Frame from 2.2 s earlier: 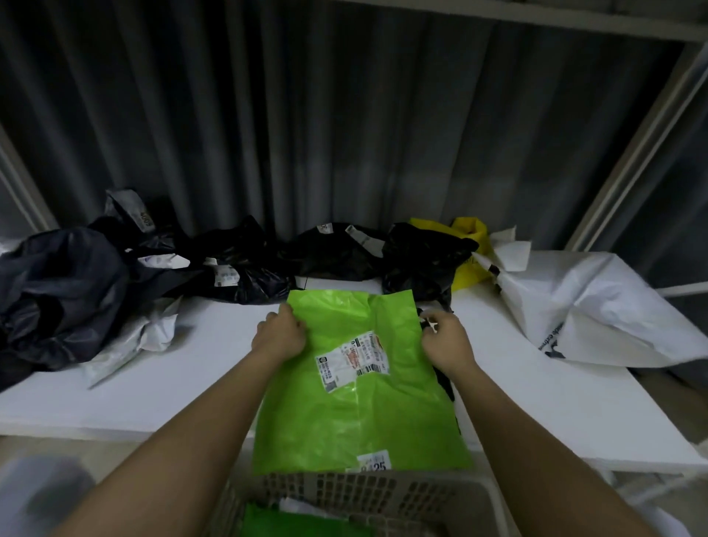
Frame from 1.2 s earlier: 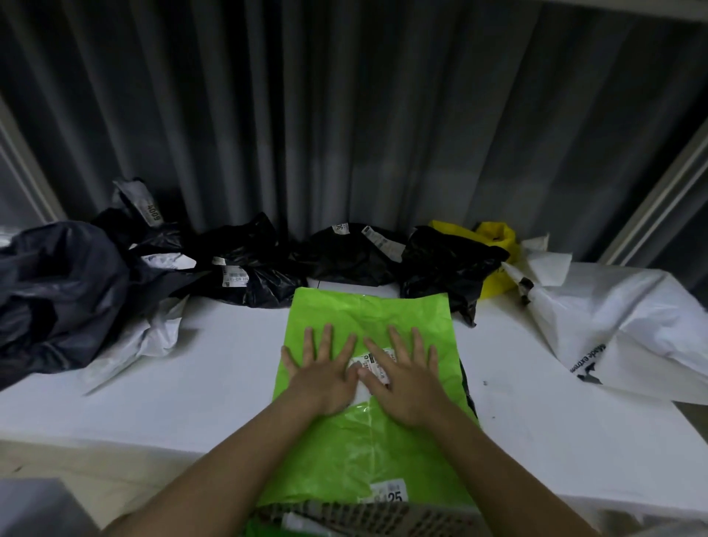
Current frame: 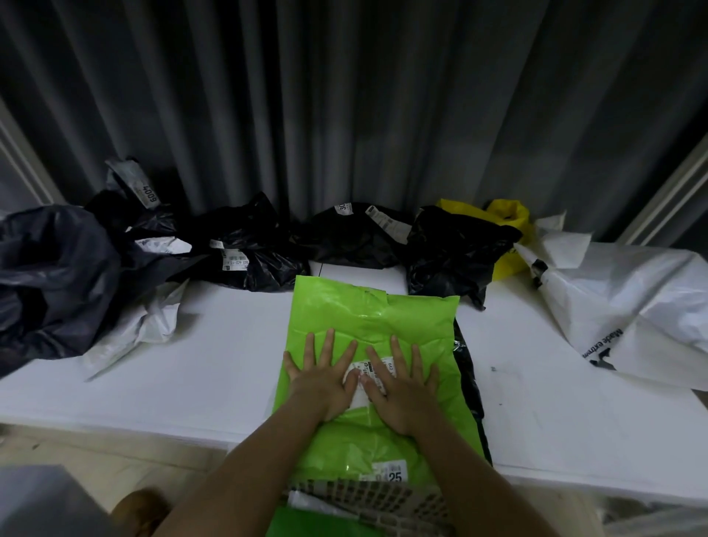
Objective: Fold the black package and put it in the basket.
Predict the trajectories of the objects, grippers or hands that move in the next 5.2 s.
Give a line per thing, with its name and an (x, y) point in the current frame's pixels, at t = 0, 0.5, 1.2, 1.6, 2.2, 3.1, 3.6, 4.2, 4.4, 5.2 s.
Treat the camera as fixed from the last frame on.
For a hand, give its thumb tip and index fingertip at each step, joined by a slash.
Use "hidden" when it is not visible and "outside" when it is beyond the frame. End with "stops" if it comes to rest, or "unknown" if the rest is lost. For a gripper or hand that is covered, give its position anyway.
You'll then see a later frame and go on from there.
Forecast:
lime green mailer bag: (374, 382) (378, 383) (374, 374) (377, 380) (373, 385) (375, 389) (374, 386) (405, 386) (420, 398) (386, 402)
left hand: (359, 369)/(355, 337) (367, 323)/(357, 290) (361, 330)/(361, 302) (363, 329)/(361, 301) (357, 416)/(353, 369) (301, 362)/(279, 342) (314, 363)/(289, 342) (292, 366)/(273, 344) (286, 373)/(260, 349) (357, 411)/(346, 354)
right hand: (363, 379)/(367, 343) (371, 340)/(377, 299) (364, 340)/(372, 308) (363, 333)/(369, 301) (354, 428)/(366, 378) (442, 401)/(459, 366) (451, 384)/(477, 359) (457, 409)/(462, 377) (455, 445)/(475, 414) (426, 436)/(442, 391)

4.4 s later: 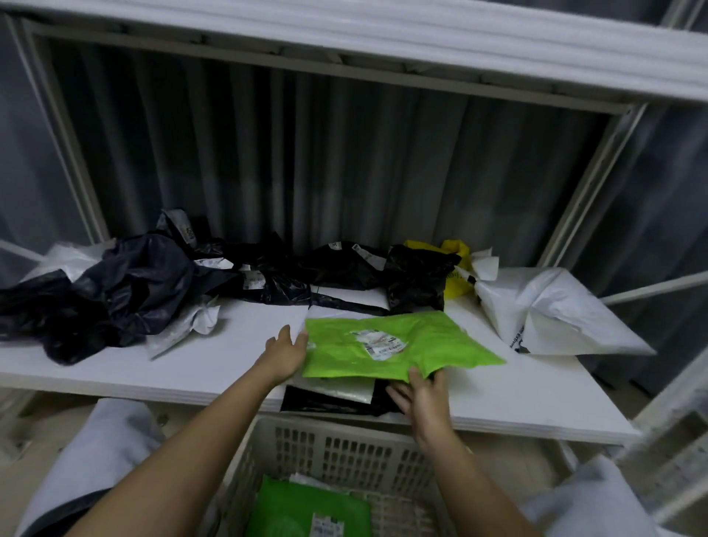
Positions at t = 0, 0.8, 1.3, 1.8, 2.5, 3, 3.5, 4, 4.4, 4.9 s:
lime green mailer bag: (389, 345) (369, 359) (368, 362) (368, 368) (368, 367) (368, 361) (365, 363) (367, 370) (366, 366) (367, 361)
left hand: (307, 330)/(286, 323) (350, 362)/(342, 329) (356, 358)/(349, 330) (355, 361)/(348, 333) (358, 359)/(349, 336) (368, 334)/(357, 308) (365, 332)/(356, 311) (364, 335)/(355, 316) (366, 332)/(354, 313) (361, 364)/(352, 341)
right hand: (410, 369)/(424, 358) (395, 376)/(406, 355) (377, 367)/(388, 340) (374, 373)/(386, 346) (375, 373)/(385, 349) (373, 339)/(384, 316) (366, 338)/(380, 316) (366, 340)/(380, 320) (368, 340)/(379, 321) (362, 375)/(370, 348)

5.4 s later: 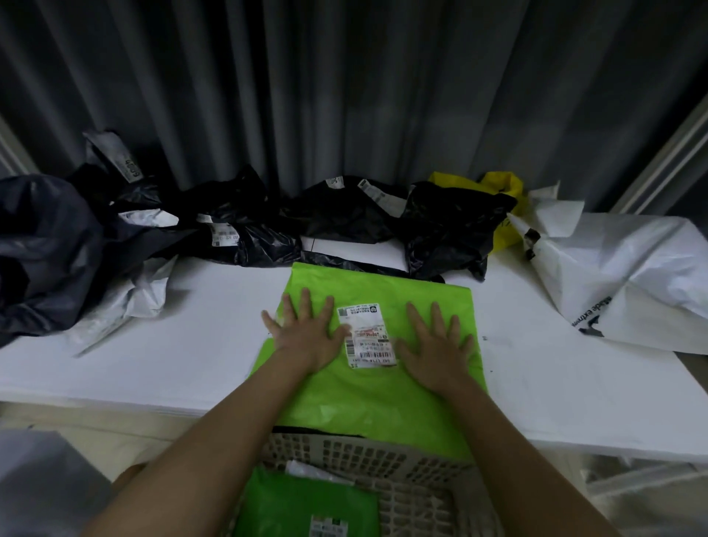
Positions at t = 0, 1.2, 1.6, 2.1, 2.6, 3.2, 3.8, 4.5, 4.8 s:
lime green mailer bag: (376, 352) (371, 335) (371, 334) (370, 337) (367, 334) (369, 334) (370, 338) (381, 353) (381, 353)
black package with white labels: (454, 228) (454, 228) (454, 228) (454, 228) (454, 228) (454, 228) (454, 228) (455, 203) (470, 181)
left hand: (349, 322)/(330, 291) (362, 354)/(356, 314) (357, 359)/(352, 318) (365, 363)/(354, 319) (370, 372)/(353, 321) (370, 373)/(352, 322) (377, 327)/(359, 318) (406, 230)/(399, 219) (424, 215)/(406, 177)
right hand: (392, 336)/(410, 301) (364, 366)/(377, 321) (363, 377)/(381, 330) (371, 306)/(394, 270) (361, 314)/(384, 282) (369, 356)/(387, 305) (420, 309)/(431, 280) (468, 224)/(471, 211) (500, 180)/(499, 158)

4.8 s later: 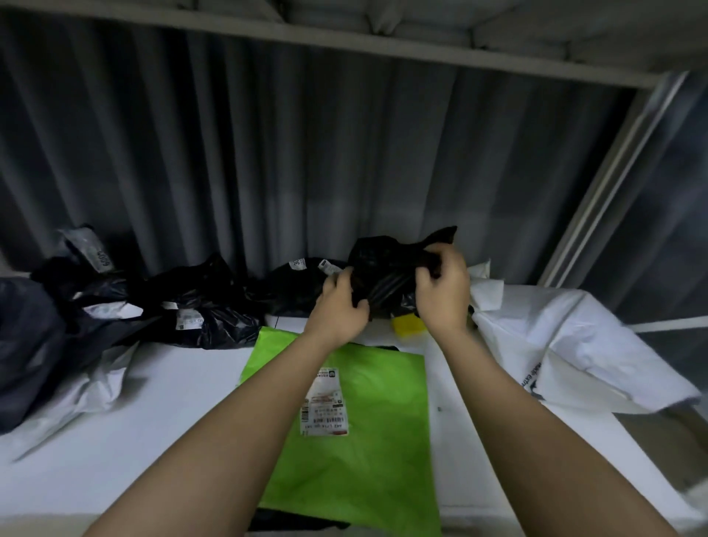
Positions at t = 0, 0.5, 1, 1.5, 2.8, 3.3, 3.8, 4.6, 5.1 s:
black package with white labels: (396, 275) (373, 291) (328, 305) (342, 324) (333, 378) (323, 400) (327, 413) (347, 410) (334, 376)
left hand: (366, 299)/(351, 266) (313, 304)/(331, 282) (263, 291)/(284, 293) (227, 323)/(242, 321) (240, 359)/(225, 307) (291, 370)/(284, 332) (272, 331)/(246, 329) (300, 368)/(299, 373) (224, 287)/(218, 304)
right hand: (425, 269)/(422, 252) (435, 236)/(433, 263) (385, 319)/(382, 315) (429, 326)/(426, 317) (450, 430)/(441, 432) (392, 377)/(404, 357) (378, 384)/(388, 389) (433, 321)/(435, 303) (449, 328)/(445, 345)

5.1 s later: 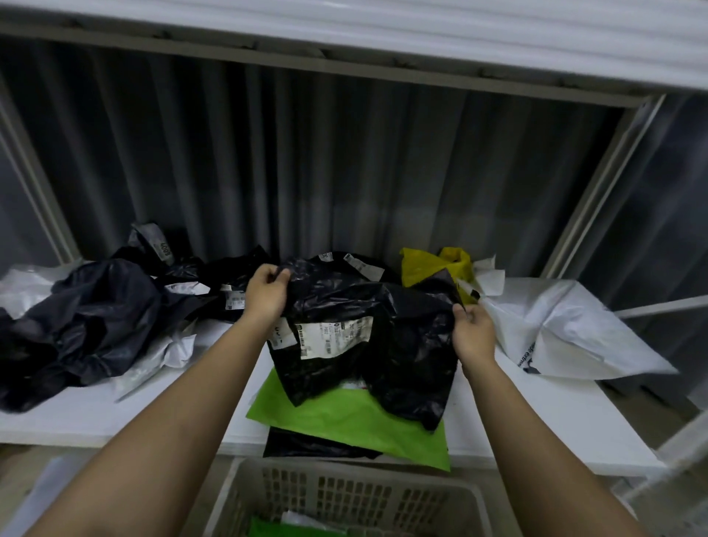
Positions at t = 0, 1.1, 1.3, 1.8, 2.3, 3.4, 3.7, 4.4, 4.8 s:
black package with white labels: (367, 338) (363, 359) (361, 362) (361, 366) (363, 357) (365, 387) stops
left hand: (285, 268)/(283, 280) (360, 330)/(355, 313) (356, 353)/(351, 339) (354, 367)/(351, 344) (334, 357)/(337, 342) (305, 438)/(314, 387) (346, 413)/(335, 378) (334, 413)/(325, 387) (355, 352)/(349, 319)
right hand: (457, 303)/(453, 316) (361, 339)/(375, 314) (354, 366)/(368, 341) (355, 376)/(368, 348) (350, 387)/(355, 356) (379, 435)/(372, 404) (370, 423)/(385, 390) (380, 423)/(390, 399) (365, 359)/(373, 327)

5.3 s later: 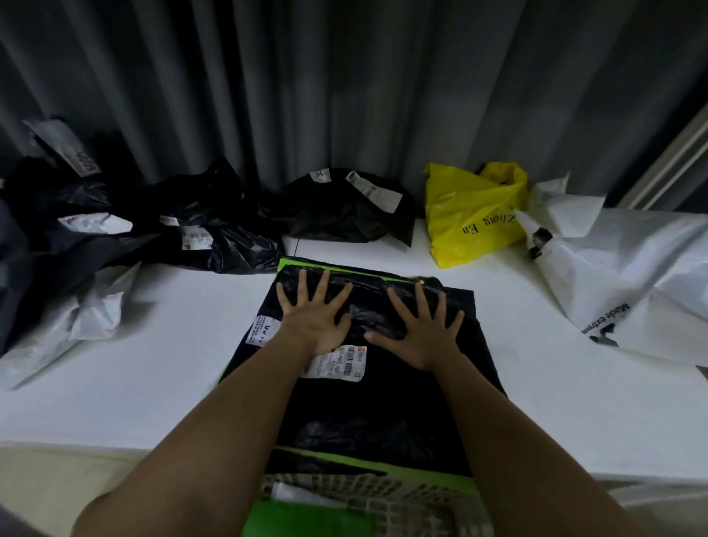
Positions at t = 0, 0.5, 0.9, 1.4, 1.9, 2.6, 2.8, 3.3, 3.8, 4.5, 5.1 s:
lime green mailer bag: (371, 466) (371, 466) (371, 466) (371, 466) (371, 466) (371, 466) (371, 466) (371, 466) (371, 466) (222, 445) (234, 454)
left hand: (352, 312)/(351, 280) (350, 313)/(346, 285) (354, 311)/(344, 281) (367, 387)/(356, 337) (370, 392)/(353, 334) (361, 349)/(340, 315) (372, 350)/(356, 288) (368, 354)/(349, 295) (281, 321)/(245, 318) (264, 343)/(248, 346) (288, 367)/(264, 355)
right hand: (366, 336)/(390, 287) (366, 335)/(390, 290) (364, 332)/(387, 282) (346, 418)/(366, 339) (355, 419)/(377, 342) (388, 363)/(399, 326) (370, 342)/(383, 293) (365, 343)/(385, 296) (469, 361)/(484, 326) (454, 387)/(475, 349) (427, 384)/(465, 339)

